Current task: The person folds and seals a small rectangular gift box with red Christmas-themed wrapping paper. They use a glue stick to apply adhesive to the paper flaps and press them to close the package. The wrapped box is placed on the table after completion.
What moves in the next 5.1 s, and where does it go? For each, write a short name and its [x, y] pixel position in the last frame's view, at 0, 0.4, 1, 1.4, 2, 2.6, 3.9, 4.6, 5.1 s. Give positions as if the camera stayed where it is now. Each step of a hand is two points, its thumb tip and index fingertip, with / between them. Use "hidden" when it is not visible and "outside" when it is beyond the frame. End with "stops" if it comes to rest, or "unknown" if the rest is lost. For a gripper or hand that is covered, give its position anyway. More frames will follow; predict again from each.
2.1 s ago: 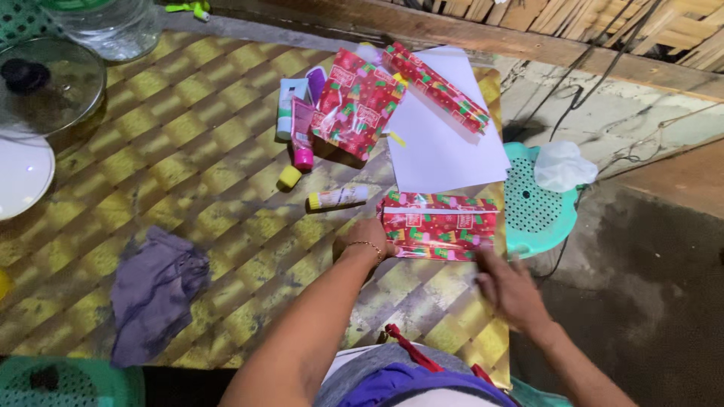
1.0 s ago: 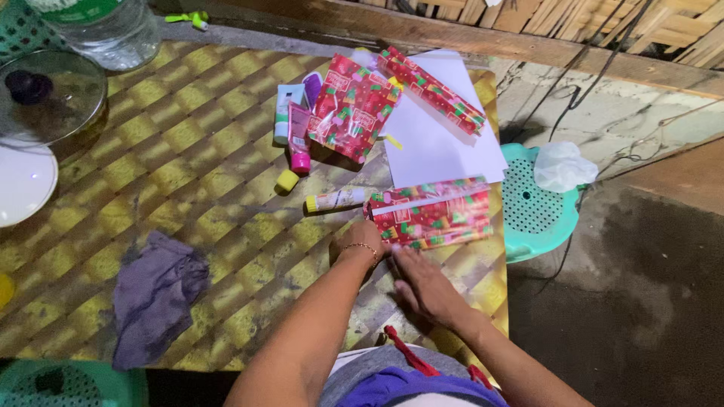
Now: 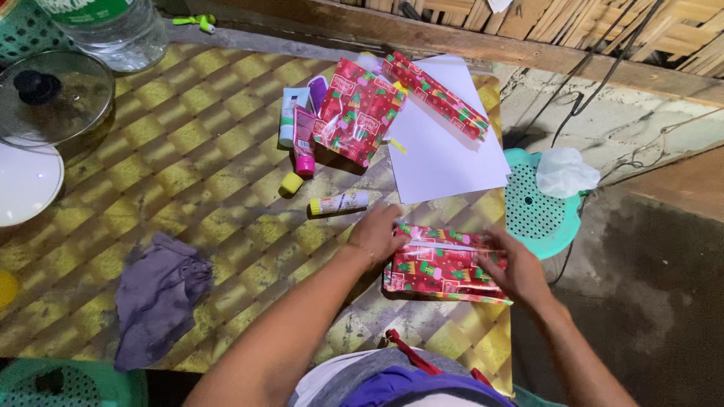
folded red Christmas wrapping paper package: [445, 265] [446, 259] [459, 276] [457, 279] [447, 287] [452, 280] [415, 227] stops
left hand: [404, 244]/[400, 218] [399, 239]/[406, 218] [405, 254]/[402, 239] [407, 253]/[393, 238] [395, 244]/[407, 238] [404, 246]/[401, 240] [409, 252]/[414, 251] [385, 251]/[382, 246] [380, 240]/[371, 241]
right hand: [478, 258]/[486, 229] [479, 235]/[483, 217] [493, 240]/[492, 222] [491, 250]/[491, 231] [470, 262]/[466, 250] [476, 249]/[476, 238] [460, 284]/[474, 254] [467, 259]/[479, 240] [467, 254]/[477, 239]

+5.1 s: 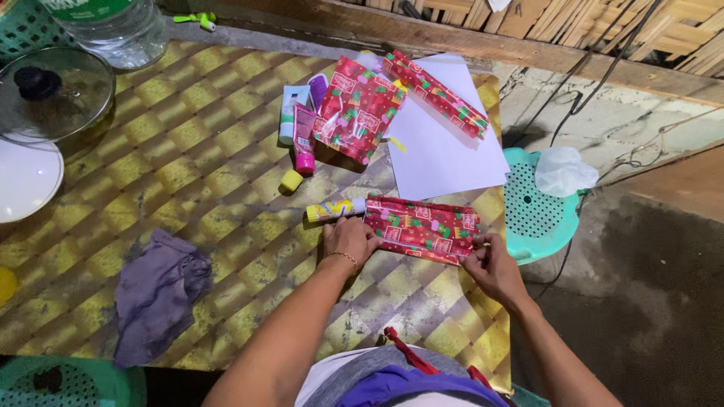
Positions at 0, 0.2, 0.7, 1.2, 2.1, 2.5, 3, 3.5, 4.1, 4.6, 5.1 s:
yellow and white glue stick: [336, 209] [337, 210] [325, 192] [319, 191] stops
left hand: [381, 243]/[372, 243] [383, 245]/[374, 243] [374, 241]/[359, 224] [437, 290]/[452, 261] [419, 295]/[430, 254] [401, 289]/[414, 249] [384, 273]/[398, 233] [376, 287]/[386, 246] [364, 280]/[367, 245] [363, 274]/[366, 245] [363, 273]/[365, 245]
right hand: [467, 257]/[478, 242] [465, 258]/[479, 248] [463, 259]/[483, 248] [465, 257]/[486, 245] [460, 257]/[514, 227] [468, 258]/[507, 228] [461, 259]/[501, 226] [464, 257]/[502, 226] [468, 257]/[497, 226] [470, 262]/[493, 229] [476, 265]/[500, 229]

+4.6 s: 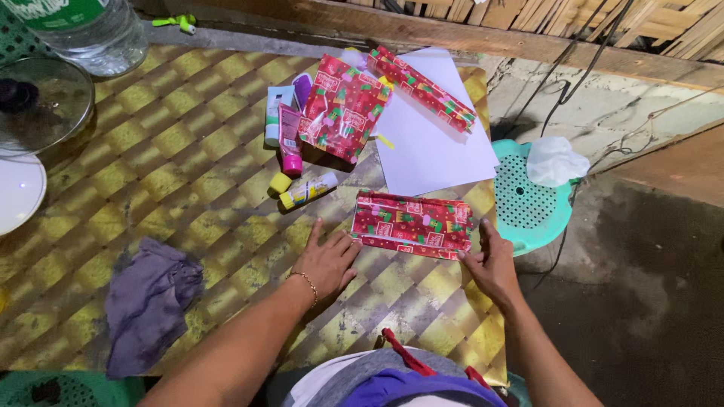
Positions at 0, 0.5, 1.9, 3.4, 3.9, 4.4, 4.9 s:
folded red Christmas wrapping paper package: [412, 225] [411, 225] [417, 220] [422, 196] [392, 180] [390, 219] [391, 235]
left hand: [354, 273]/[357, 243] [355, 272]/[356, 243] [354, 268]/[364, 236] [365, 202]/[344, 183] [366, 181]/[369, 197] [376, 189]/[366, 191] [409, 220]/[410, 190]
right hand: [462, 256]/[484, 222] [468, 259]/[490, 222] [465, 251]/[466, 245] [462, 240]/[468, 232] [424, 246]/[424, 234] [431, 270]/[438, 261] [442, 207]/[436, 176]

